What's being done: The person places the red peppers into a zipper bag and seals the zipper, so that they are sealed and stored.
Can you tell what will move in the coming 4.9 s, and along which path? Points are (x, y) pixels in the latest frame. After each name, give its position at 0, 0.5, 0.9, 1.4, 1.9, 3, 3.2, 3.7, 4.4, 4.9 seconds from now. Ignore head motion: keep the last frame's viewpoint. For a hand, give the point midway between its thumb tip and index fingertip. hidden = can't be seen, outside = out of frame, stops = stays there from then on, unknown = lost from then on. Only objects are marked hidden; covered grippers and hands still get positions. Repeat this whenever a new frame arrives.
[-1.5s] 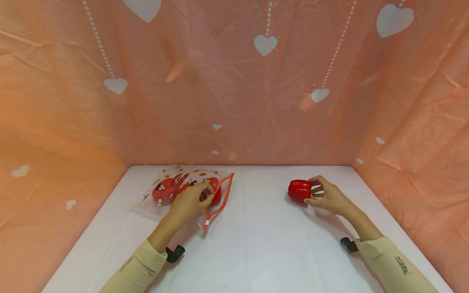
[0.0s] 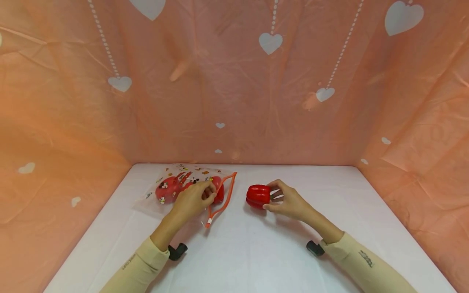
red bell pepper: (258, 196) (243, 201) (235, 202) (229, 202) (228, 195) (222, 189) (221, 189) (216, 188) (207, 190) (208, 192)
right hand: (262, 198) (247, 202) (239, 203) (235, 202) (231, 196) (224, 190) (223, 190) (221, 192) (218, 195) (225, 199)

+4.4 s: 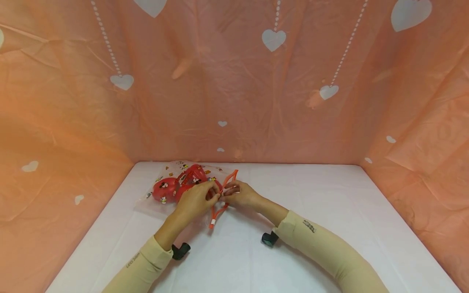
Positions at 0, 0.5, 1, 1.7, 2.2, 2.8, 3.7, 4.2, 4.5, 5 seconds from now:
left hand: (216, 197) (217, 195) (212, 201) (201, 224) (198, 234) stops
right hand: (221, 194) (227, 198) (225, 209) (217, 227) (211, 229) (209, 227) (207, 227) (207, 226) (210, 220) (215, 210)

